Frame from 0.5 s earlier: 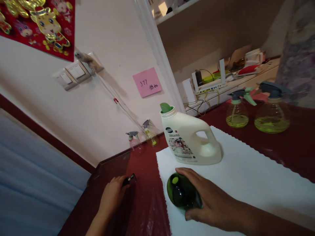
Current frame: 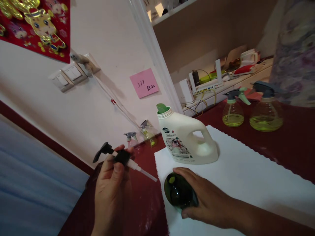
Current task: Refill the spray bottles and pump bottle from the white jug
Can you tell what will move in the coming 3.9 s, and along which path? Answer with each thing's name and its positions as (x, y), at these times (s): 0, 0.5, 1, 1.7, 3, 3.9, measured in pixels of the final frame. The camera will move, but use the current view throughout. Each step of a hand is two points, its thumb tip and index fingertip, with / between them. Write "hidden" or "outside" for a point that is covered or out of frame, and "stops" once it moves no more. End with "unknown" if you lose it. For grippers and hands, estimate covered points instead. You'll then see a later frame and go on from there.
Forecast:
black pump head with tube: (122, 157) (154, 165) (165, 172) (166, 178) (165, 174) (166, 173)
left hand: (119, 158)/(118, 148) (156, 167)/(151, 158) (168, 177)/(163, 165) (173, 183)/(168, 171) (165, 180)/(163, 172) (175, 182)/(166, 171)

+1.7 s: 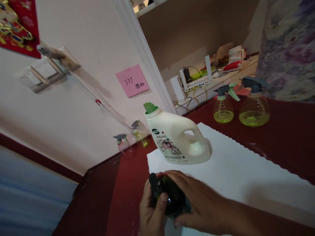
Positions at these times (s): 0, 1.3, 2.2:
left hand: (163, 191)/(159, 176) (155, 188)/(154, 178) (165, 189)/(157, 177)

